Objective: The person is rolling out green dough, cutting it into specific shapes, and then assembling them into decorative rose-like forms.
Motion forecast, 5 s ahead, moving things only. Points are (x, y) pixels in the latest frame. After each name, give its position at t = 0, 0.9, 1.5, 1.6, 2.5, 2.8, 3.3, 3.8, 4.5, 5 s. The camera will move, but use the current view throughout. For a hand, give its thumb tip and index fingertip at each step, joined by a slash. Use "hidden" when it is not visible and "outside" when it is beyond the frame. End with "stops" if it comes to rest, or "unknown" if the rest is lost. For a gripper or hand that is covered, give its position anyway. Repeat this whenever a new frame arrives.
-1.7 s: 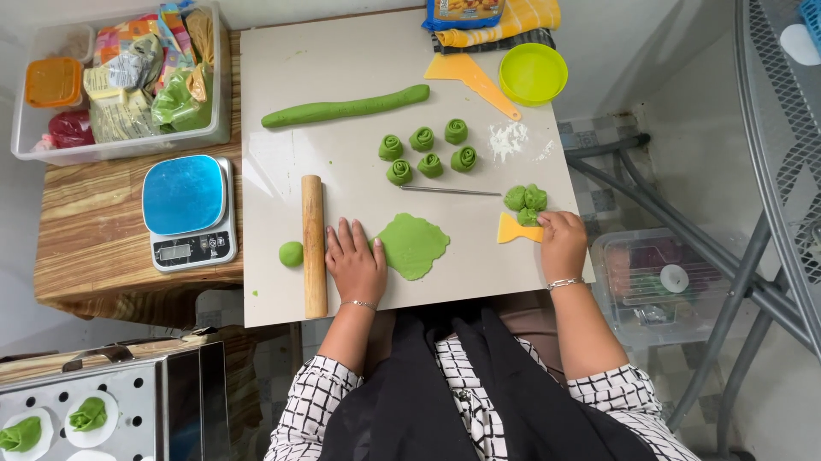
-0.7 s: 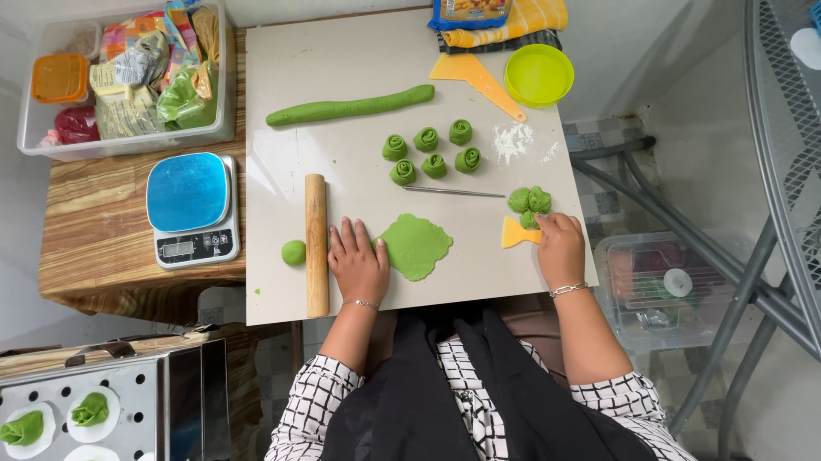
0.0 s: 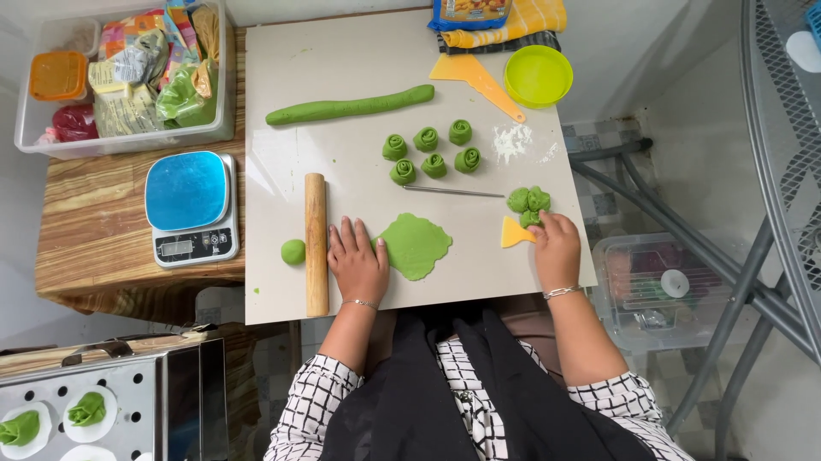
tiny green dough piece: hidden hidden (517, 229) (503, 232) (461, 210) (463, 211) (455, 213) (454, 212) (456, 205) (463, 214)
right hand: (533, 225)/(540, 215) (540, 233)/(538, 218) (510, 232)/(516, 214) (496, 233)/(495, 219) (459, 203)/(452, 205) (472, 208)/(455, 204) (453, 214)/(447, 206) (447, 212)/(448, 209) (466, 209)/(452, 191) (458, 211)/(455, 210)

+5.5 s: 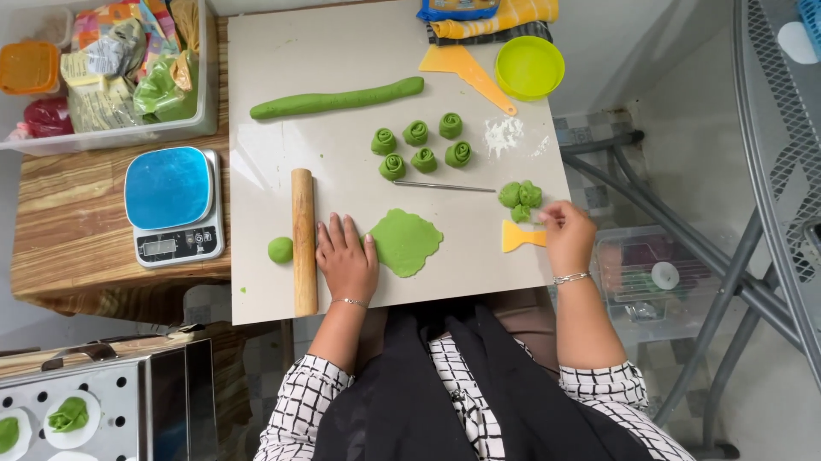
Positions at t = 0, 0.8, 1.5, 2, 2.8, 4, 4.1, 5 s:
tiny green dough piece: (541, 218) (527, 221) (528, 215) (440, 199) stops
right hand: (542, 216)/(546, 213) (526, 221)/(528, 216) (539, 214)/(522, 210) (442, 202)/(436, 194) (442, 201)/(440, 197) (457, 207)/(436, 192) (448, 207)/(434, 196) (444, 203)/(434, 202)

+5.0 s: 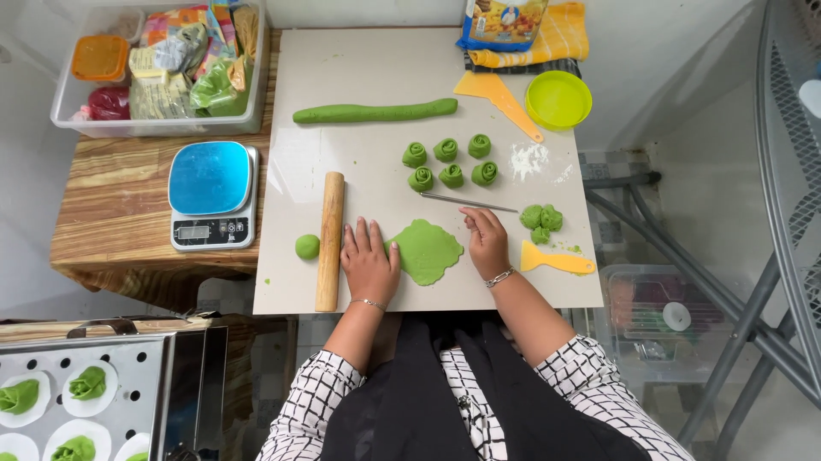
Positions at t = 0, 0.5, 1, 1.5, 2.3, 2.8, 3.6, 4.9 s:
tiny green dough piece: (467, 218) (467, 220) (462, 226) (469, 219) (480, 211) (471, 224) (472, 219) (426, 245)
right hand: (470, 217)/(460, 214) (461, 223)/(461, 212) (467, 223)/(457, 226) (472, 216)/(466, 214) (485, 217)/(477, 198) (459, 222)/(461, 219) (471, 216)/(466, 212) (427, 252)/(425, 251)

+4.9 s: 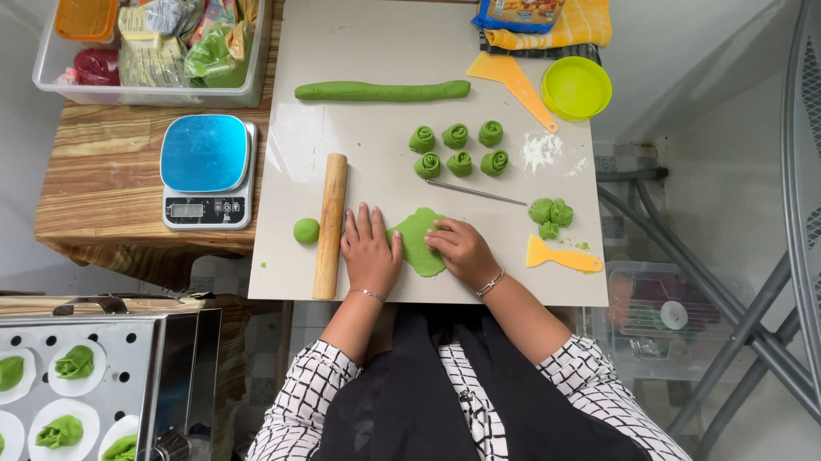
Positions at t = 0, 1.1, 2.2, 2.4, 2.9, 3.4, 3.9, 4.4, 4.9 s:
small yellow dough scraper: (561, 257) (561, 257) (559, 254) (562, 257) (563, 258) (556, 245) (472, 229) (449, 231) (450, 234)
left hand: (397, 236)/(377, 213) (397, 237)/(377, 213) (376, 240)/(370, 214) (373, 243)/(367, 217) (428, 263)/(436, 240) (426, 262)/(430, 233) (371, 246)/(367, 219) stops
right hand: (431, 243)/(428, 241) (457, 233)/(443, 225) (578, 263)/(596, 255) (581, 265)/(599, 254) (580, 267)/(597, 255) (579, 257)/(588, 252) (471, 224)/(476, 219) (444, 230)/(448, 225) (450, 229)/(449, 237)

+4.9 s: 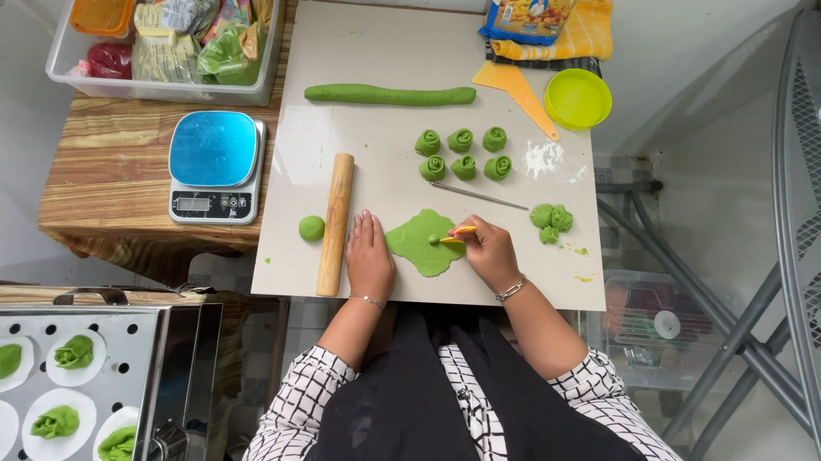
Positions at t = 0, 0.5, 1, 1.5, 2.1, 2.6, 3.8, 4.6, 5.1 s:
small yellow dough scraper: (457, 236) (513, 234) (434, 229) (415, 228) (400, 234) (411, 212) (442, 210) (448, 192) (453, 259)
left hand: (377, 247)/(375, 220) (376, 253)/(373, 225) (377, 252)/(372, 225) (378, 253)/(372, 226) (372, 254)/(367, 225) (371, 255)/(369, 225) (390, 249)/(388, 236) stops
right hand: (457, 231)/(456, 238) (512, 229)/(515, 233) (440, 227)/(439, 223) (421, 224)/(418, 223) (407, 228)/(405, 234) (419, 209)/(428, 208) (448, 204)/(445, 199) (456, 188)/(451, 183) (461, 252)/(455, 248)

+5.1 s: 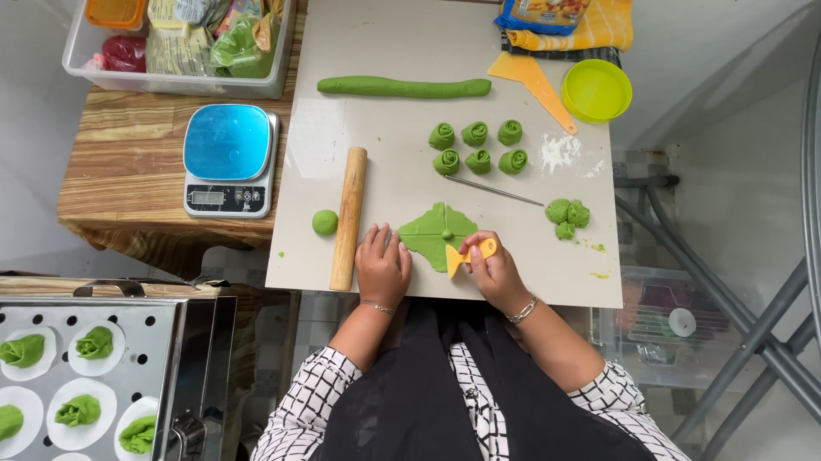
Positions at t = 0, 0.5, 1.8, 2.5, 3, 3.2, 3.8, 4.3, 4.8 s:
small yellow dough scraper: (467, 256) (463, 252) (522, 234) (523, 234) (529, 236) (528, 229) (502, 216) (488, 218) (474, 214)
left hand: (400, 246)/(397, 234) (399, 246)/(396, 232) (402, 246)/(398, 231) (391, 244)/(395, 230) (401, 249)/(396, 231) (410, 253)/(392, 231) (412, 253)/(399, 234) (409, 252)/(392, 231) (429, 225)/(428, 210)
right hand: (475, 249)/(468, 245) (471, 245)/(468, 243) (532, 242)/(528, 239) (529, 249)/(542, 238) (540, 246)/(546, 244) (542, 232)/(539, 229) (514, 212)/(512, 210) (496, 211)/(495, 210) (481, 208)/(483, 206)

